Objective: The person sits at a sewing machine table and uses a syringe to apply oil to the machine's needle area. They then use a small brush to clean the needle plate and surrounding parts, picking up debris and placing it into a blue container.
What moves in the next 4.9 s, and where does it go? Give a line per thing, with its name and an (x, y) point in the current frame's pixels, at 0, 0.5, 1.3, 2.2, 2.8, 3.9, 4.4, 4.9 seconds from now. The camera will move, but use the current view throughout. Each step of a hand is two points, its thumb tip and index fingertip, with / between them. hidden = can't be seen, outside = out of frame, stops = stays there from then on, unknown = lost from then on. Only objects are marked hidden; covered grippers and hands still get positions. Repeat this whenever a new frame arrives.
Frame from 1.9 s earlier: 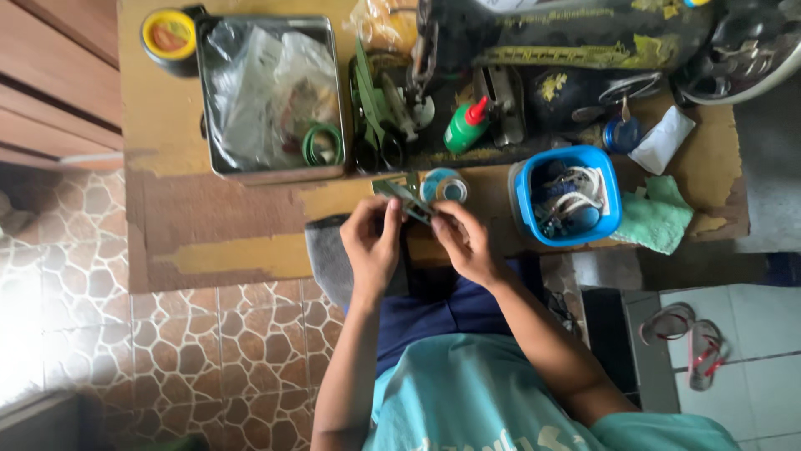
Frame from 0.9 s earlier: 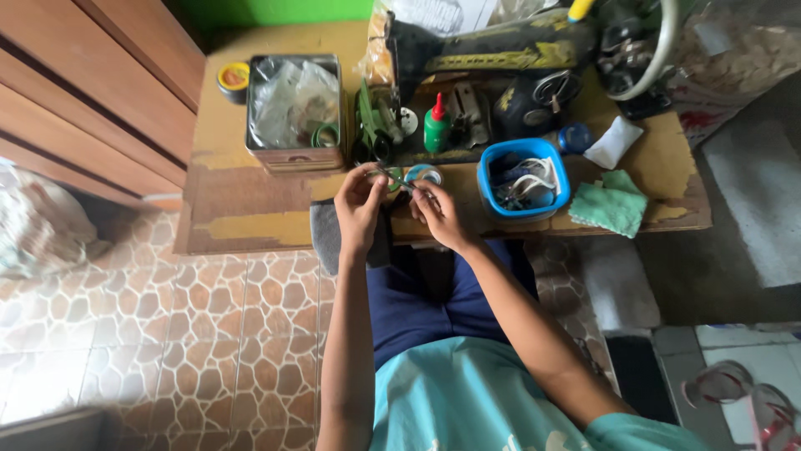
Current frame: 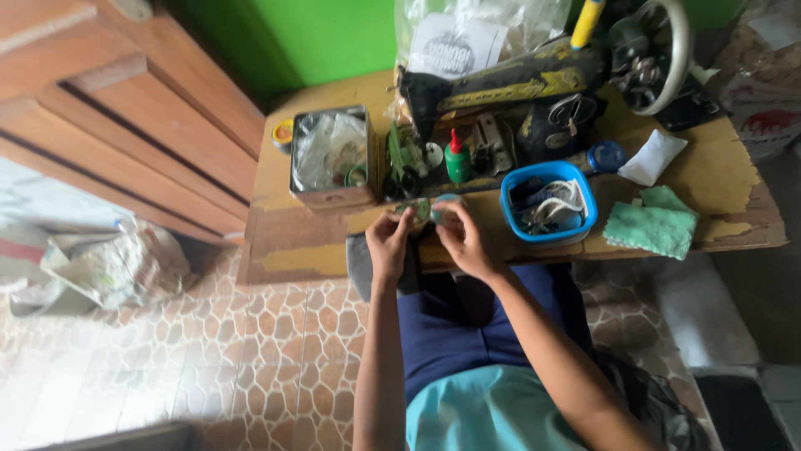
left hand: (410, 212)/(409, 224) (412, 212)/(411, 222) (408, 208)/(408, 201) (420, 220)/(418, 213) (418, 221)/(419, 213) (417, 221)/(418, 213) (419, 217)/(416, 216) (412, 207)/(411, 210)
right hand: (436, 229)/(435, 209) (429, 232)/(430, 214) (424, 225)/(421, 219) stops

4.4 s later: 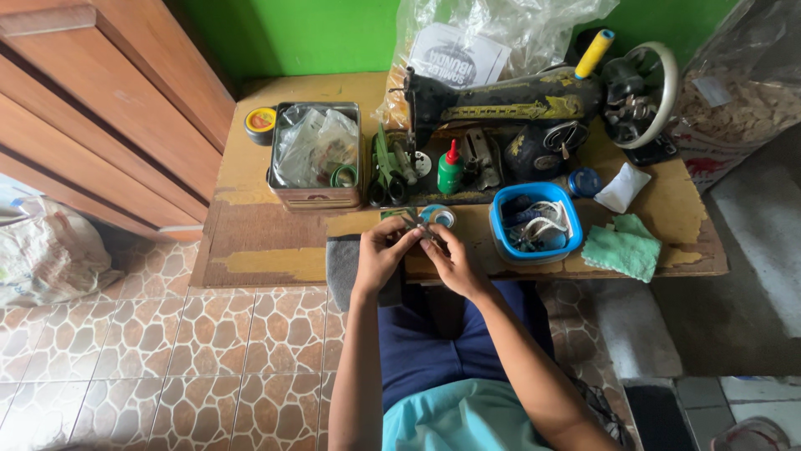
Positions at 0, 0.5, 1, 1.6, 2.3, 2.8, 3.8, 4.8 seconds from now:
left hand: (418, 233)/(415, 233) (411, 223)/(409, 227) (411, 224)/(408, 226) (411, 225)/(409, 225) (414, 221)/(408, 226) (412, 222)/(409, 225) (413, 218)/(411, 216) (408, 220)/(409, 215)

